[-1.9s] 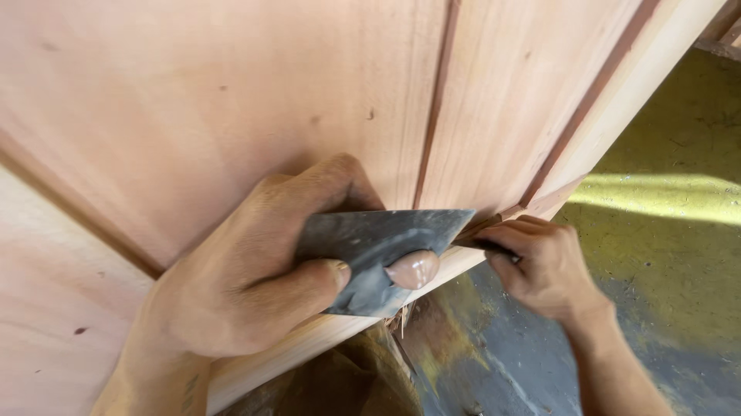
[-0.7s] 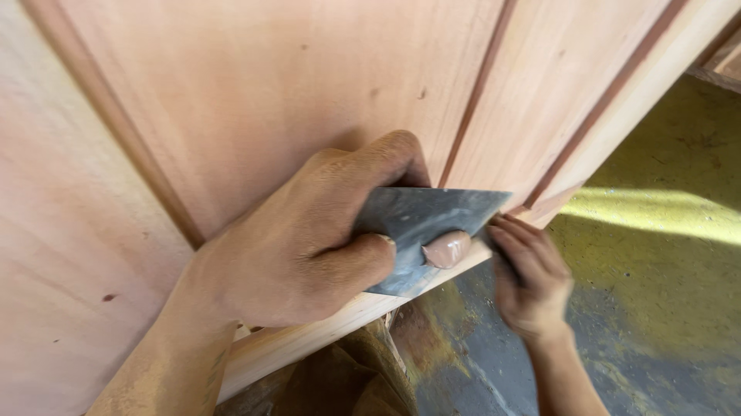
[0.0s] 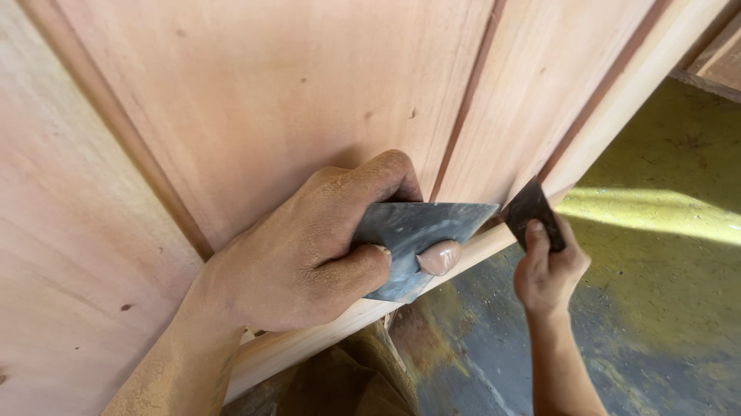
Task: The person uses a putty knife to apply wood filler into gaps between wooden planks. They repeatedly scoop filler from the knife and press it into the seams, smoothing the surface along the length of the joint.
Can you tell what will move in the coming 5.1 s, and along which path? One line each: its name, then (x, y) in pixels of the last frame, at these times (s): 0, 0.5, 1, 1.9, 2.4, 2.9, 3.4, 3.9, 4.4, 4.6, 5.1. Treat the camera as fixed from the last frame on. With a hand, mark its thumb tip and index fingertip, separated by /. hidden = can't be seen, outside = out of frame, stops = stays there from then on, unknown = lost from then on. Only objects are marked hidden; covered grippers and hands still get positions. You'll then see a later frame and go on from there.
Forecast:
gray-blue metal scraper with filler blob: (415, 245) (418, 243) (414, 241) (429, 232) (422, 230) (425, 234) (397, 243) (364, 265) (376, 267) (361, 266) (368, 280)
dark metal scraper blade: (533, 215) (504, 242) (476, 251) (505, 236) (467, 261) (511, 224) (472, 271) (497, 236) (467, 243) (502, 247) (498, 234)
left hand: (371, 251)/(404, 229) (369, 250)/(404, 225) (375, 249)/(409, 234) (389, 234)/(414, 212) (391, 238)/(415, 216) (393, 239)/(422, 214) (365, 269)/(384, 238) (321, 288)/(343, 248) (339, 291)/(361, 251) (325, 294)/(348, 255) (326, 306)/(351, 262)
right hand: (540, 221)/(529, 216) (501, 243)/(497, 236) (470, 255)/(465, 242) (502, 235)/(495, 225) (461, 257)/(456, 245) (511, 225)/(507, 223) (464, 273)/(461, 256) (496, 240)/(485, 235) (474, 250)/(463, 259) (496, 250)/(488, 240) (507, 238)/(497, 235)

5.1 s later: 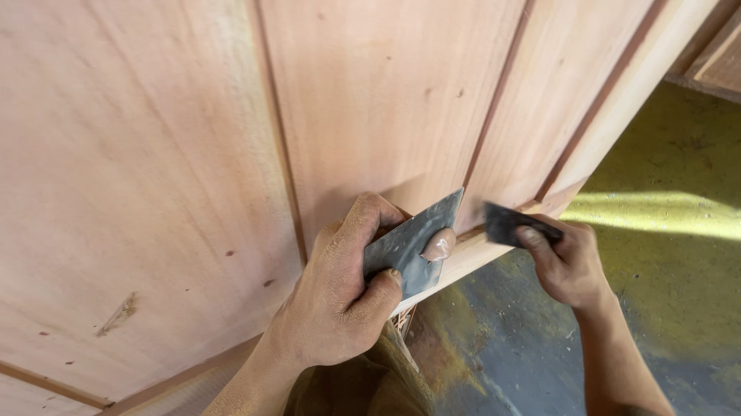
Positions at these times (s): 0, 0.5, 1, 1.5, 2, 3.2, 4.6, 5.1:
gray-blue metal scraper with filler blob: (415, 247) (412, 242) (407, 249) (414, 252) (402, 240) (409, 247) (415, 244) (398, 244)
dark metal scraper blade: (518, 226) (506, 235) (466, 326) (459, 317) (474, 307) (489, 246) (483, 245) (484, 281)
left hand: (377, 272)/(399, 232) (379, 271)/(399, 230) (375, 263)/(394, 229) (379, 266)/(399, 233) (367, 259)/(392, 216) (368, 270)/(401, 229) (373, 261)/(406, 226) (362, 259)/(397, 213)
right hand: (526, 229)/(516, 228) (510, 239)/(499, 246) (464, 346)/(451, 328) (459, 337)/(436, 319) (466, 333)/(466, 300) (491, 255)/(481, 249) (474, 242)/(474, 231) (497, 283)/(492, 263)

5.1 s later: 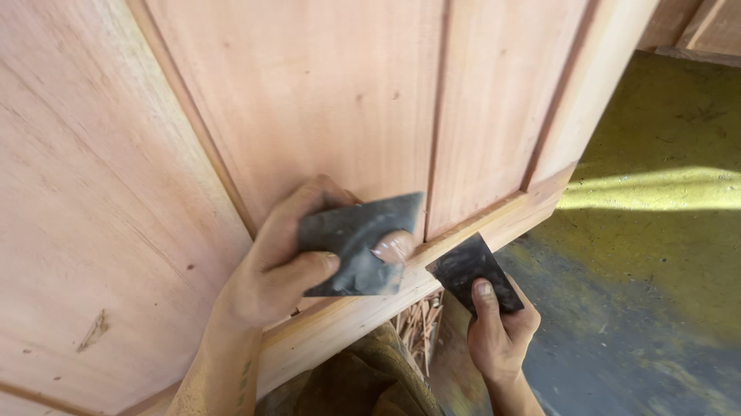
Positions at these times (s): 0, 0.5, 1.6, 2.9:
gray-blue metal scraper with filler blob: (359, 246) (498, 356) (568, 394) outside
dark metal scraper blade: (472, 277) (610, 415) outside outside
left hand: (324, 264)/(355, 216) (471, 379)/(468, 317) (548, 411)/(556, 396) outside
right hand: (484, 279)/(480, 259) outside/(601, 390) outside outside

